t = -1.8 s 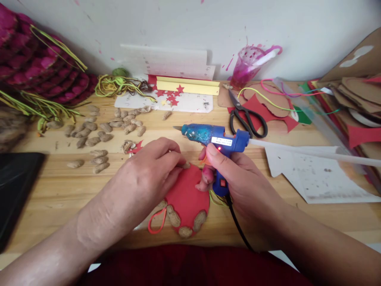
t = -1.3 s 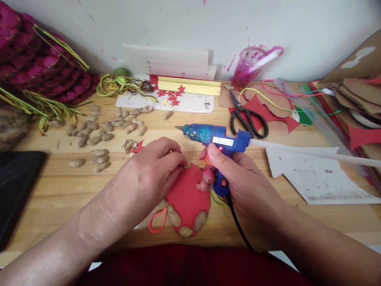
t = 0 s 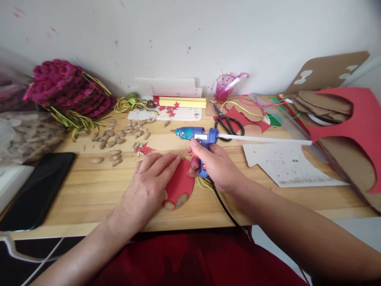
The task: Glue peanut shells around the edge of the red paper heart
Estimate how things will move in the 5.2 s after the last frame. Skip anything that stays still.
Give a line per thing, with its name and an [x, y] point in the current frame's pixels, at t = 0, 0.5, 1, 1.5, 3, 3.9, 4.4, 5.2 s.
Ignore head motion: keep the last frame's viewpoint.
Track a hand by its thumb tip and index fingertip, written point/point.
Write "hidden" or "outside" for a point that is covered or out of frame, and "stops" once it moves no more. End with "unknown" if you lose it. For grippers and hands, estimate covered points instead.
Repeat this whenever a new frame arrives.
left hand: [164, 175]/[182, 160] [172, 175]/[185, 161] [167, 178]/[180, 161] [168, 175]/[183, 162] [183, 156]/[183, 162] [182, 157]/[180, 163] [182, 157]/[181, 162] [157, 198]/[162, 189]
right hand: [188, 138]/[192, 155] [185, 139]/[191, 153] [186, 138]/[191, 154] [186, 137]/[191, 153] [186, 139]/[192, 153] [184, 138]/[196, 148] [186, 136]/[198, 147] [190, 135]/[197, 145]

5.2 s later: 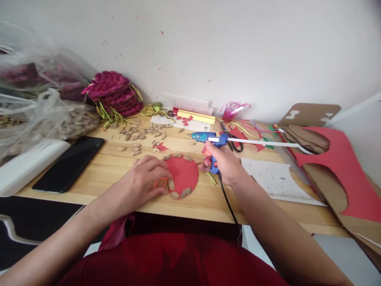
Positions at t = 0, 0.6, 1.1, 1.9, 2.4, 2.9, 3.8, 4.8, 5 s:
blue hot glue gun: [212, 139] [215, 136] [222, 132] [228, 130] [226, 130] stops
peanut shell: [192, 143] [192, 143] [192, 143] [193, 143] [194, 143] [190, 157] stops
left hand: [167, 185]/[173, 179] [182, 191]/[184, 192] [186, 190]/[187, 191] [191, 142]/[192, 141] [189, 139]/[191, 141] [187, 154]/[188, 157] [188, 155]/[189, 158] [185, 150]/[187, 153] [187, 154]/[187, 156]
right hand: [204, 139]/[206, 149] [212, 133]/[210, 145] [217, 130]/[213, 141] [223, 127]/[217, 139] [221, 127]/[216, 141] stops

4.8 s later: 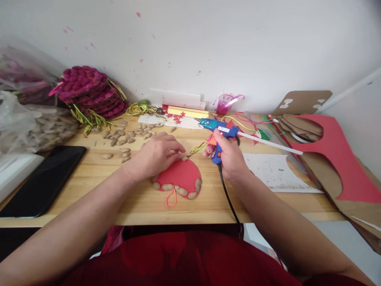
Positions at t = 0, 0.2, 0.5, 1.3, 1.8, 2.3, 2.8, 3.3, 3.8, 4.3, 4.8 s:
blue hot glue gun: [220, 128] [220, 128] [219, 128] [214, 133] [212, 140] [211, 142] [211, 141] [212, 141] [212, 140] [212, 139] [209, 144]
peanut shell: [185, 158] [185, 158] [185, 159] [168, 125] [169, 127] [170, 129] [170, 130] [170, 129] [171, 130] [169, 129] [167, 126]
left hand: [179, 151]/[182, 154] [182, 155]/[182, 157] [182, 156]/[183, 158] [169, 128]/[167, 133] [170, 130]/[169, 137] [172, 131]/[169, 140] [171, 131]/[169, 141] [171, 132]/[169, 141] [171, 133]/[170, 140] [170, 130]/[169, 138] [167, 128]/[167, 133]
right hand: [216, 124]/[210, 139] [215, 125]/[210, 140] [214, 126]/[209, 140] [209, 136]/[201, 150] [204, 147]/[197, 153] [202, 150]/[199, 159] [203, 149]/[200, 160] [203, 148]/[200, 159] [204, 147]/[202, 160] [204, 147]/[201, 158] [201, 151]/[200, 164]

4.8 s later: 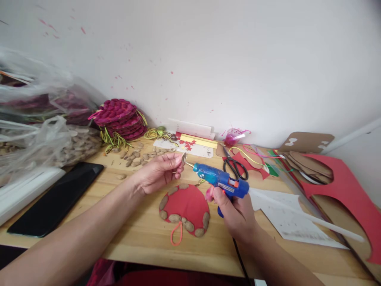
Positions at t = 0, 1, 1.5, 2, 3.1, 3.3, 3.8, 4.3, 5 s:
blue hot glue gun: [221, 180] [220, 180] [220, 177] [225, 168] [218, 170] stops
peanut shell: [184, 158] [183, 158] [183, 157] [196, 186] stops
left hand: [184, 160]/[181, 163] [184, 160]/[182, 163] [184, 161]/[180, 163] [193, 185]/[196, 187] [194, 184]/[196, 186] [194, 185]/[195, 186] [193, 185]/[195, 186] [192, 184]/[194, 189] [195, 184]/[196, 187]
right hand: [214, 186]/[211, 198] [212, 187]/[214, 203] [215, 181]/[211, 193] [219, 167]/[213, 179] [213, 168]/[209, 185] stops

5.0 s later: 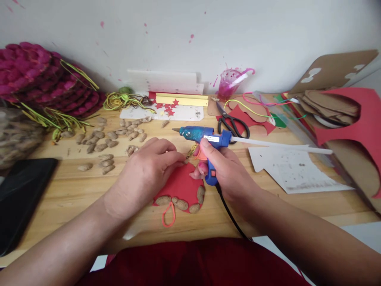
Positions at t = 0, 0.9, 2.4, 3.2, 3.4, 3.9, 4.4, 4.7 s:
left hand: [182, 159]/[185, 161] [180, 159]/[184, 163] [169, 177]/[186, 161] [177, 176]/[185, 164] stops
right hand: [199, 136]/[201, 157] [199, 137]/[200, 158] [197, 139]/[203, 154] [195, 141]/[204, 151] [196, 139]/[208, 151] stops

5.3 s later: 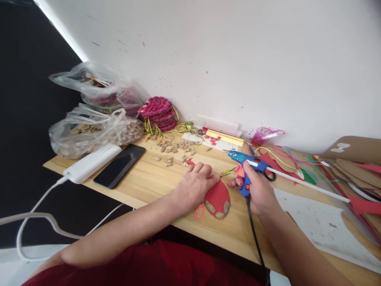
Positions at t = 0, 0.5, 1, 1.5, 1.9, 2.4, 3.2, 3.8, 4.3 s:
blue hot glue gun: [248, 161] [248, 162] [250, 161] [252, 159] [258, 158] [257, 158] [255, 157] [238, 163] [242, 161]
red paper heart: [215, 196] [215, 196] [215, 196] [216, 198] [218, 196] [213, 195] [209, 194] [203, 196] [208, 196]
left hand: [211, 185]/[218, 179] [207, 183]/[217, 179] [201, 177]/[215, 168] [205, 212]/[209, 168] [211, 185]/[211, 168] [206, 160]/[209, 166] [197, 168]/[198, 173] [181, 187]/[179, 178] [193, 210]/[185, 198]
right hand: [242, 158]/[241, 171] [243, 159]/[240, 170] [246, 156]/[242, 169] [251, 154]/[243, 169] [258, 153]/[248, 167] [256, 153]/[247, 167] [254, 153]/[246, 168] [235, 160]/[230, 173] [238, 159]/[235, 172]

